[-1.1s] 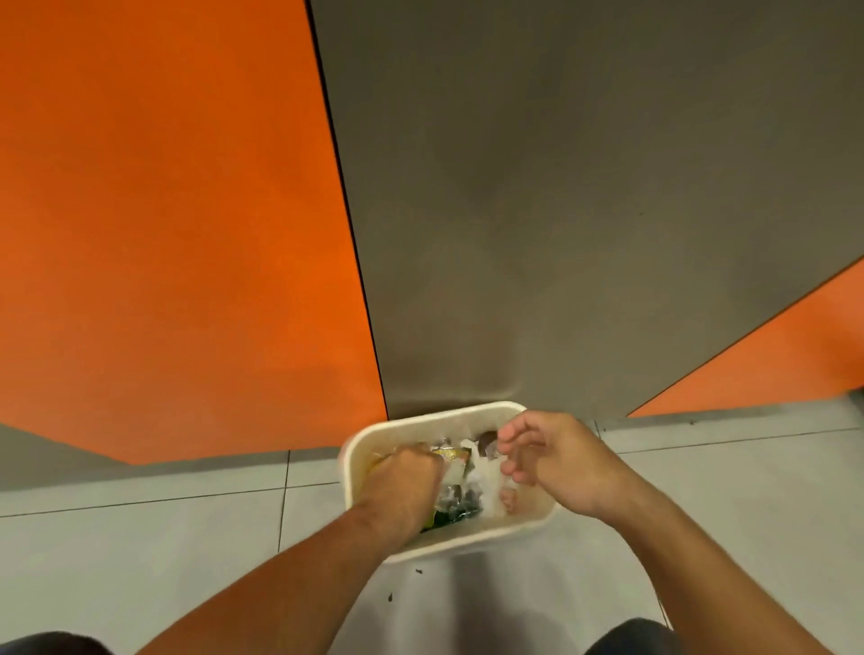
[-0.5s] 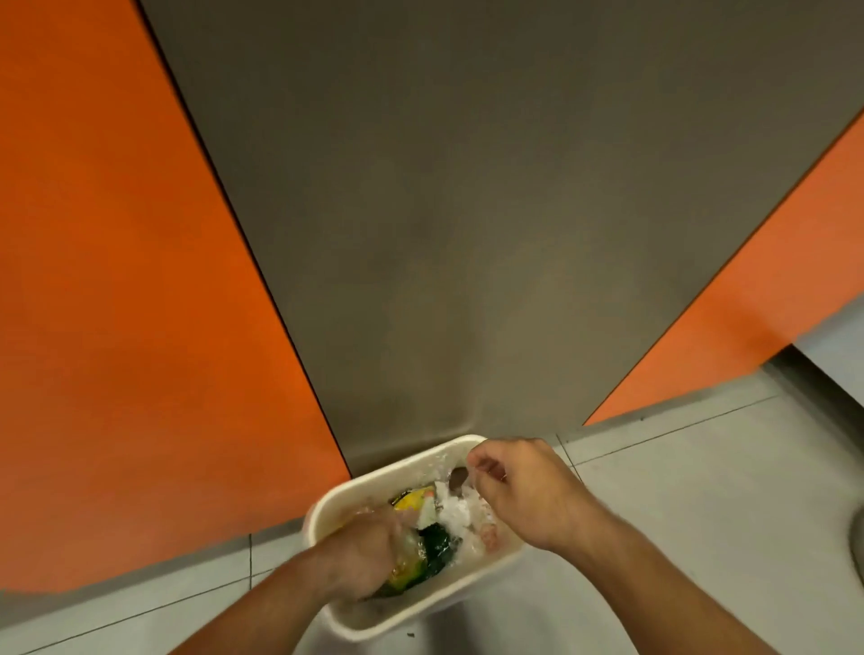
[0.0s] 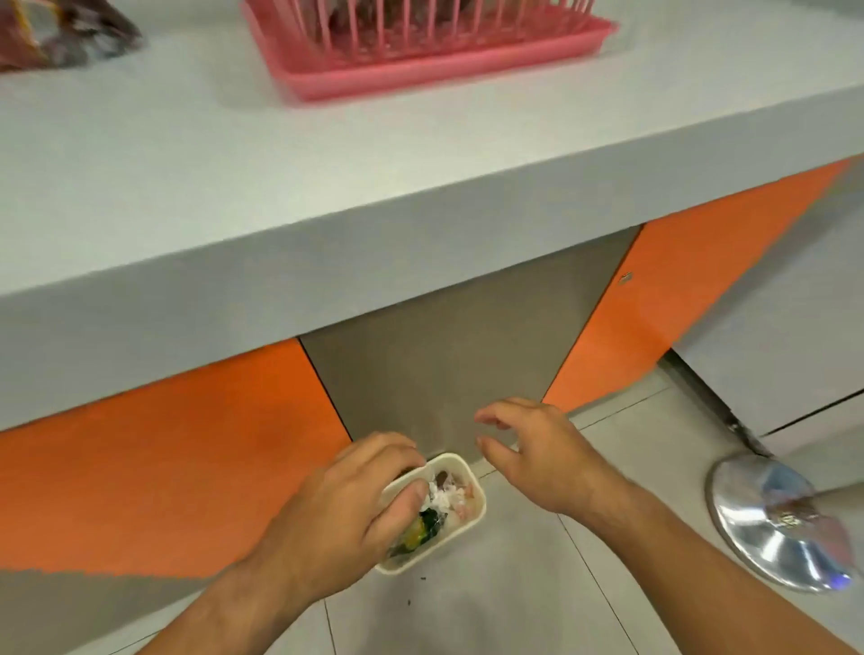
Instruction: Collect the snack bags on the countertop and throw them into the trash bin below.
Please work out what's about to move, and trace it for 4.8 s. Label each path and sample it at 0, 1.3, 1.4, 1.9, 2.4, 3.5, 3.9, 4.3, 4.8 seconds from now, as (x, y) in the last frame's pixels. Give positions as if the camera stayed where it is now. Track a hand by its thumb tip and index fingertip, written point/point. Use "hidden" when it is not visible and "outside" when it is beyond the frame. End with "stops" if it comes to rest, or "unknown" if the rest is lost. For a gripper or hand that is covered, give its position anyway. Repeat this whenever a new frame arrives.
dark red-brown snack bag: (65, 32) (65, 32) (65, 32) (39, 47) (134, 114) (141, 115) (262, 113) (431, 171) (492, 310)
left hand: (424, 486)/(429, 471) outside outside outside outside outside outside (94, 100)/outside (124, 265)/(149, 260)
right hand: (479, 435)/(470, 413) outside outside outside outside/(50, 24) outside outside (334, 62)/outside (376, 255)/(347, 211)

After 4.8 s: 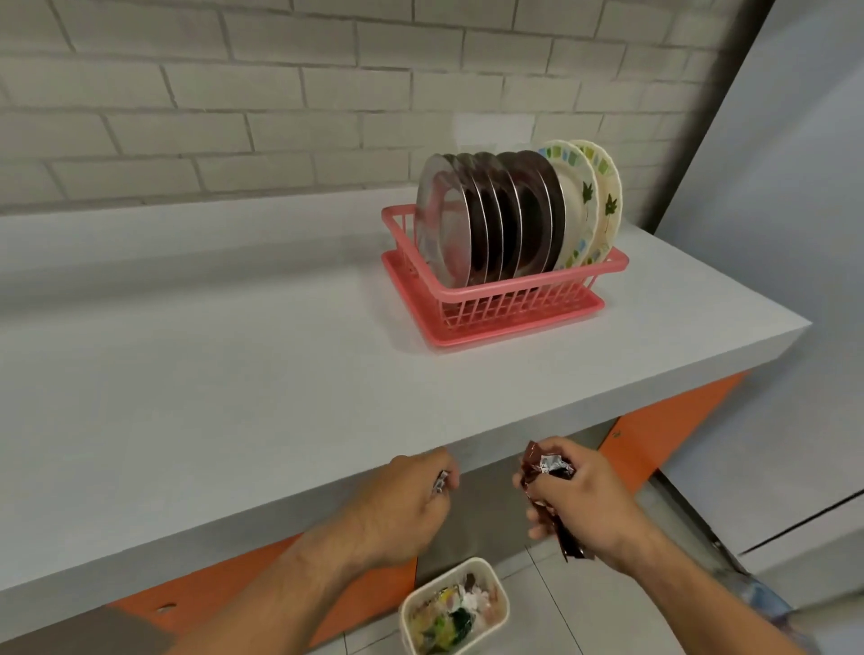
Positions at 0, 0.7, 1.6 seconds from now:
dark red-brown snack bag: (551, 486) (503, 598) (469, 611)
small yellow snack wrapper: (440, 482) (450, 609) hidden
left hand: (442, 489)/(457, 491) (440, 625)/(440, 605) (460, 610)/(462, 581)
right hand: (530, 490)/(520, 473) (508, 611)/(503, 571) (481, 607)/(469, 588)

